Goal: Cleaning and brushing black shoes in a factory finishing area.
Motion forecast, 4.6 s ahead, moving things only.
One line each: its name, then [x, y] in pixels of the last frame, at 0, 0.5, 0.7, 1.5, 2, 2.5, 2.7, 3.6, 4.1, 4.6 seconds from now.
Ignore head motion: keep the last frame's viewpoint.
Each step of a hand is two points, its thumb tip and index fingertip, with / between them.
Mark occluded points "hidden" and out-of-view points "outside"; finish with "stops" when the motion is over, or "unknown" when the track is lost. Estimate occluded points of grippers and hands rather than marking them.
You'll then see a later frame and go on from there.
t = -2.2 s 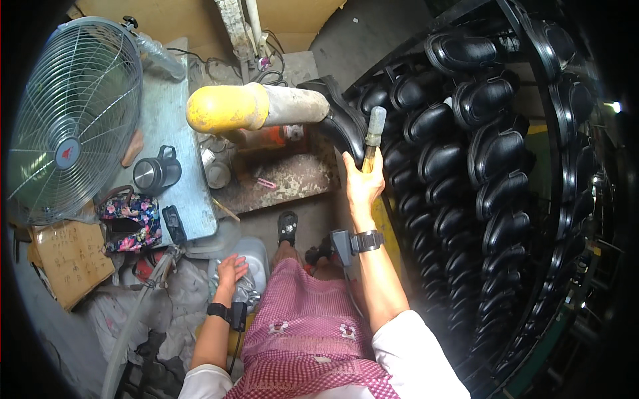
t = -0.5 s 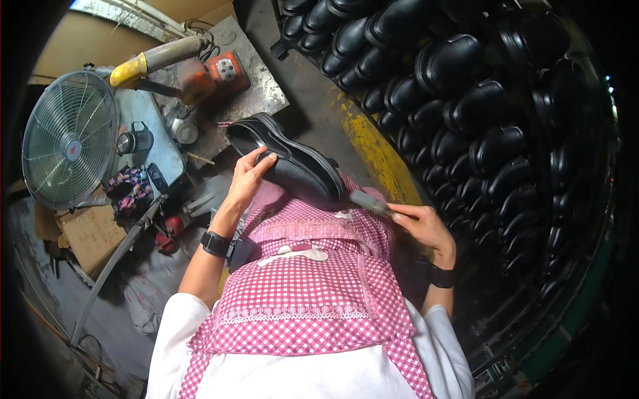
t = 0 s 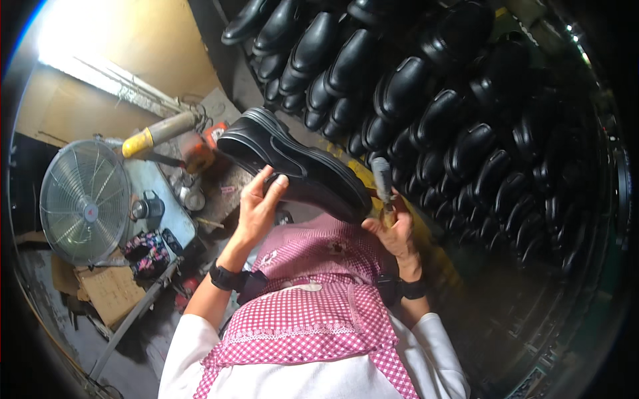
black leather slip-on shoe: [295, 168] [497, 153] [573, 263] [569, 226] [569, 226] [569, 226] [569, 226] hidden hidden hidden
black leather slip-on shoe: hidden hidden hidden [575, 253] [573, 249] [597, 268] hidden [247, 132] [222, 120] [232, 126]
small brush with yellow handle: [383, 187] [514, 270] [535, 309] [554, 292] [563, 278] [558, 301] [529, 276] [287, 136] [252, 119] [253, 109]
left hand: [283, 182]/[274, 165] [333, 191]/[354, 167] [301, 174]/[310, 166] [268, 186]/[267, 187] [282, 177]/[280, 177] [258, 199]/[258, 201] [263, 207]/[265, 209] [246, 282]/[251, 281] [238, 268]/[242, 265] [239, 267]/[243, 264]
right hand: [366, 219]/[383, 186] [486, 260]/[488, 258] [542, 293]/[535, 292] [563, 282]/[554, 277] [568, 269]/[555, 273] [574, 302]/[570, 298] [571, 263]/[575, 257] [274, 137]/[289, 153] [237, 120]/[243, 128] [237, 129]/[248, 130]

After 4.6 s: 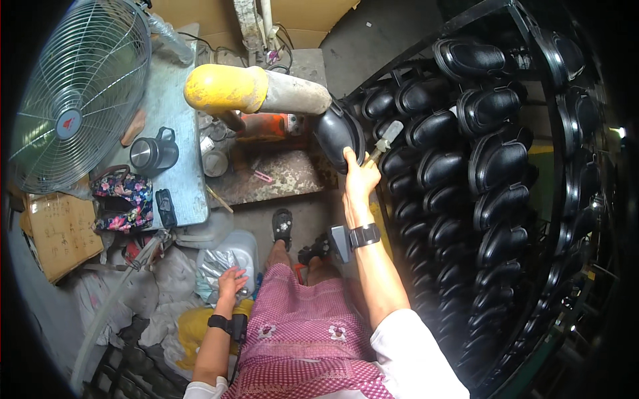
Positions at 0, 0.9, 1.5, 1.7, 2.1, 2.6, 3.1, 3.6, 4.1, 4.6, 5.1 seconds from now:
black leather slip-on shoe: [339, 135] [341, 133] [325, 212] [337, 220] [373, 268] [402, 284] [396, 289] [400, 261] [496, 279] outside [488, 390]
small brush with yellow handle: [382, 144] [379, 154] [379, 263] [401, 255] [398, 297] [494, 274] [488, 280] [470, 326] [490, 358] outside [465, 395]
left hand: [233, 271]/[237, 267] [227, 262]/[232, 259] [339, 262]/[311, 229] [336, 266]/[315, 232] [352, 302]/[340, 264] [367, 329]/[358, 284] [348, 332]/[344, 292] [342, 319]/[369, 286] [395, 309]/[407, 269] [306, 217]/[303, 213] [326, 232]/[325, 227]
right hand: [348, 148]/[356, 155] [348, 164]/[368, 162] [360, 260]/[354, 267] [390, 272]/[388, 258] [412, 292]/[418, 278] [474, 282]/[487, 271] [475, 285]/[488, 270] [429, 324]/[432, 302] [454, 349]/[472, 326] outside [477, 397]/[474, 396]

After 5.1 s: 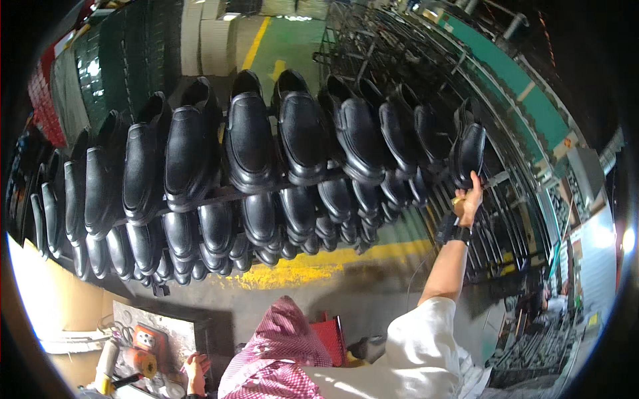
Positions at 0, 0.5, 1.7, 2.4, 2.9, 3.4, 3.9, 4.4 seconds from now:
small brush with yellow handle: [461, 199] [456, 233] [181, 381] [182, 393] stops
left hand: [195, 357]/[196, 354] [208, 367]/[209, 365] outside outside/[281, 397] outside [193, 379]/[195, 376] [192, 372]/[197, 369] [198, 381]/[203, 379]
right hand: [472, 172]/[472, 174] [435, 219]/[437, 219] [189, 373]/[186, 369] [196, 387]/[192, 381] [226, 315]/[228, 310] [284, 316]/[287, 312] [297, 332]/[299, 328] [227, 305]/[229, 296]

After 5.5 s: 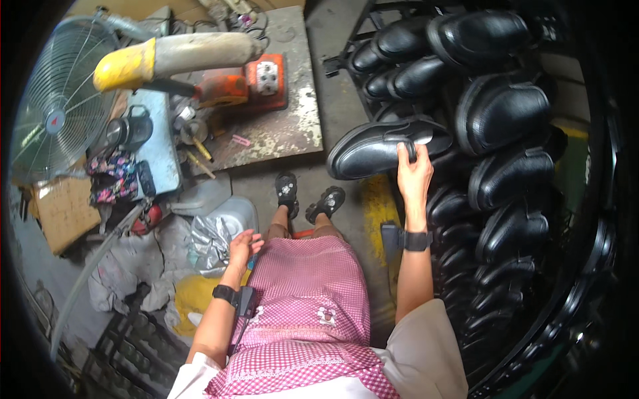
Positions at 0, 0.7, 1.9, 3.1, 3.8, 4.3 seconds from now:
black leather slip-on shoe: [387, 148] [337, 95] [406, 140] [498, 216] stops
left hand: [247, 235]/[253, 231] [233, 239]/[237, 234] [235, 231]/[239, 227] [239, 179]/[245, 180] [256, 177]/[260, 178] [243, 183]/[249, 184]
right hand: [403, 143]/[411, 147] [359, 95]/[363, 99] [417, 141]/[422, 137] unknown

